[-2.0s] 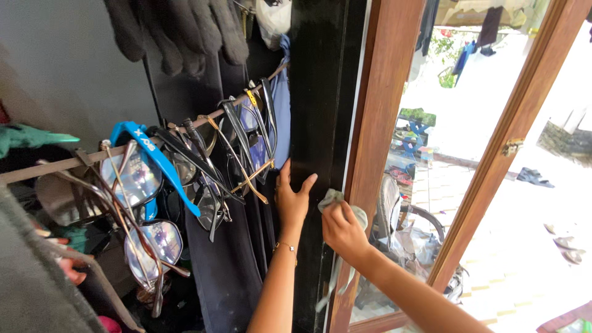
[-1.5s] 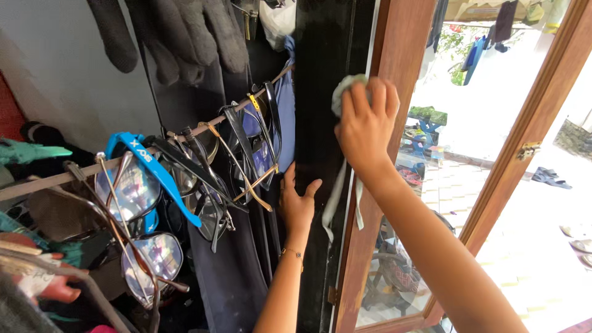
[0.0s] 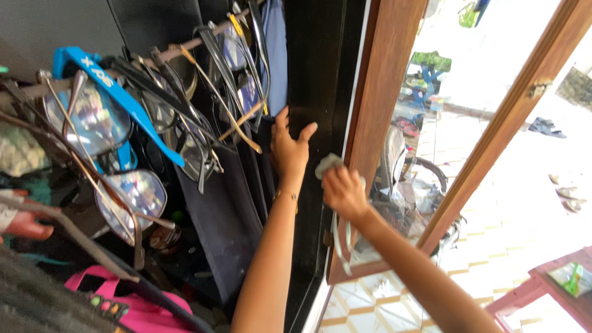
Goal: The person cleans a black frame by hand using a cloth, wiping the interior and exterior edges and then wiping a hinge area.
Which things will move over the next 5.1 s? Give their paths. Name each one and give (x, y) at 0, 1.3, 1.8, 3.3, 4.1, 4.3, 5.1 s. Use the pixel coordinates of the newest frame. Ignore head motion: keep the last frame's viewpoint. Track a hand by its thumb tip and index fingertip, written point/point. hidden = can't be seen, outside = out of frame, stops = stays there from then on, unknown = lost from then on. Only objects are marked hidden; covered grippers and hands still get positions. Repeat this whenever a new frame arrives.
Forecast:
grey-green cloth: (330, 167) (341, 248) (360, 265) (303, 202) (306, 224) (301, 207) (299, 270)
left hand: (315, 124)/(289, 107) (317, 244)/(333, 244) (343, 271)/(339, 267) (258, 200)/(273, 193) (267, 210)/(280, 204) (268, 208)/(281, 203) (268, 222)/(274, 217)
right hand: (328, 185)/(326, 171) (351, 244)/(347, 233) (383, 260)/(359, 246) (309, 213)/(298, 198) (312, 235)/(305, 223) (309, 216)/(300, 201) (307, 267)/(299, 258)

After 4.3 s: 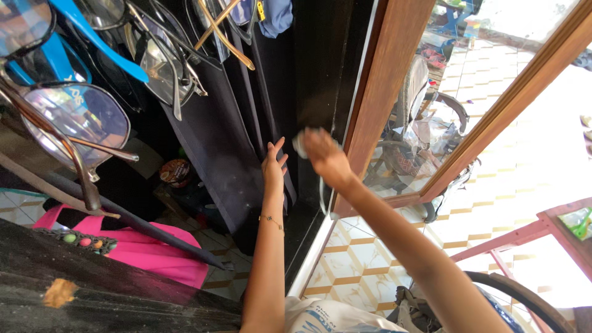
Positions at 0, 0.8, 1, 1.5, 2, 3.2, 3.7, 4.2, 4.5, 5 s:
grey-green cloth: (306, 142) (302, 206) (309, 205) (371, 39) (338, 94) (334, 108) (327, 154) (332, 141) (328, 133) (309, 194)
left hand: (269, 144)/(284, 138) (271, 159)/(278, 154) (294, 166)/(300, 163) (304, 127)/(318, 123) (289, 145)/(300, 141) (286, 167)/(295, 162) (289, 170)/(297, 164) (286, 181)/(293, 177) stops
right hand: (314, 153)/(305, 136) (311, 204)/(303, 196) (319, 197)/(315, 191) (360, 66)/(376, 49) (335, 110)/(344, 92) (330, 124)/(341, 106) (324, 170)/(332, 156) (329, 155)/(344, 138) (324, 142)/(333, 130) (311, 202)/(313, 195)

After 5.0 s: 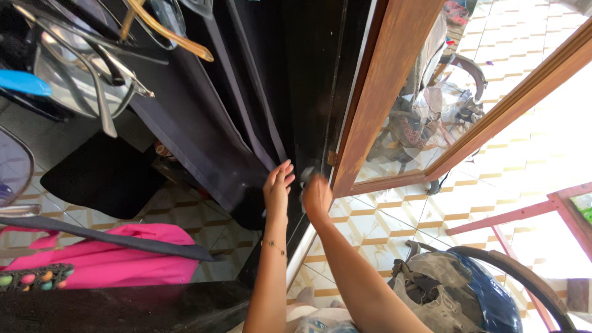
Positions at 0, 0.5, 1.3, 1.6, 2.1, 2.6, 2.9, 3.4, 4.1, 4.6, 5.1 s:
grey-green cloth: (308, 176) (334, 210) (351, 231) (335, 204) (326, 133) (321, 156) (327, 115) (316, 177) (324, 153) (323, 175) (325, 162)
left hand: (281, 167)/(288, 161) (322, 198)/(328, 197) (334, 226)/(339, 221) (320, 204)/(317, 194) (305, 177)/(306, 171) (294, 167)/(296, 160) (301, 164)/(303, 159) (300, 177)/(302, 172) (304, 188)/(308, 184) (298, 190)/(302, 184) (306, 191)/(310, 186)
right hand: (310, 184)/(312, 176) (336, 208)/(334, 196) (350, 224)/(356, 215) (334, 206)/(343, 197) (324, 154)/(331, 131) (325, 159)/(326, 145) (333, 128)/(332, 111) (318, 181)/(317, 172) (324, 160)/(322, 148) (321, 185)/(321, 173) (325, 172)/(326, 159)

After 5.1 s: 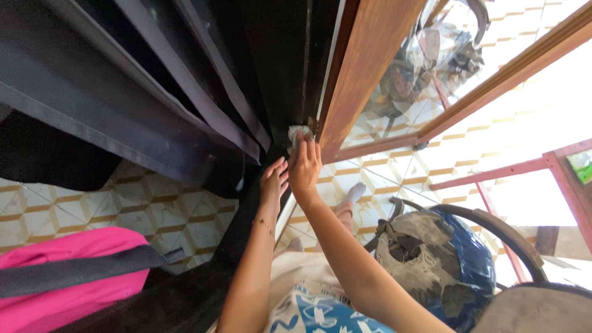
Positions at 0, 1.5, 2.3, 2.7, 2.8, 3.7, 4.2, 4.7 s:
grey-green cloth: (299, 135) (314, 191) (300, 166) (297, 159) (297, 157) (301, 157) (298, 162) (299, 154)
left hand: (280, 166)/(284, 160) (303, 180)/(296, 175) (296, 167)/(300, 170) (292, 162)/(298, 161) (292, 164)/(297, 163) (296, 175)/(301, 172) (294, 171)/(299, 170) (288, 165)/(294, 160)
right hand: (299, 147)/(300, 131) (324, 187)/(323, 181) (302, 163)/(306, 162) (295, 156)/(297, 156) (295, 157)/(296, 156) (306, 164)/(309, 160) (300, 158)/(300, 157) (298, 158)/(309, 156)

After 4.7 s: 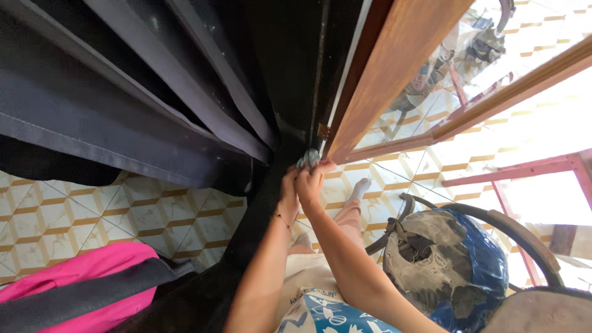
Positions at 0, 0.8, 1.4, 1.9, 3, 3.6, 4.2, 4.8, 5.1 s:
grey-green cloth: (309, 160) (315, 154) (309, 167) (306, 160) (309, 167) (335, 203) (340, 243) (337, 267) (317, 230)
left hand: (297, 170)/(304, 165) (305, 161)/(308, 157) (303, 173)/(301, 167) (296, 167)/(304, 168) (294, 174)/(305, 172) (307, 201)/(304, 193) (326, 219)/(334, 213) (336, 261)/(330, 251) (304, 222)/(309, 219)
right hand: (308, 164)/(319, 162) (294, 158)/(299, 147) (286, 168)/(300, 153) (298, 166)/(310, 155) (320, 177)/(320, 165) (366, 208)/(370, 201) (360, 231)/(350, 229) (346, 268)/(341, 253) (318, 246)/(325, 227)

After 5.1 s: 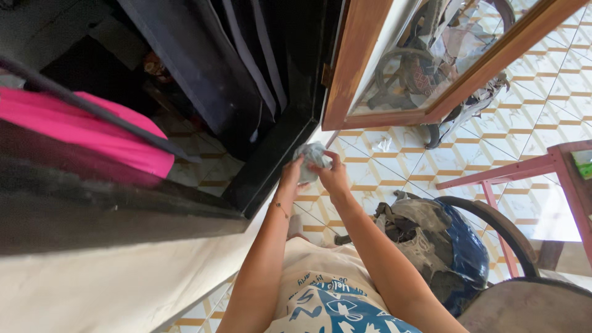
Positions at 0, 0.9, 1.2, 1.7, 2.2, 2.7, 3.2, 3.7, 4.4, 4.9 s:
grey-green cloth: (311, 160) (300, 124) (299, 115) (297, 55) (293, 97) (297, 107) (315, 108) (332, 164) (401, 248) (479, 278)
left hand: (301, 154)/(306, 156) (294, 116)/(294, 120) (296, 112)/(296, 110) (287, 42)/(292, 44) (294, 95)/(292, 101) (290, 103)/(292, 102) (309, 96)/(311, 96) (329, 147)/(332, 151) (397, 243)/(384, 232) (481, 269)/(466, 252)
right hand: (310, 165)/(319, 154) (305, 115)/(301, 116) (311, 120)/(310, 118) (310, 60)/(303, 56) (304, 105)/(300, 101) (309, 116)/(307, 113) (327, 118)/(325, 114) (352, 155)/(351, 139) (414, 245)/(406, 245) (499, 294)/(493, 287)

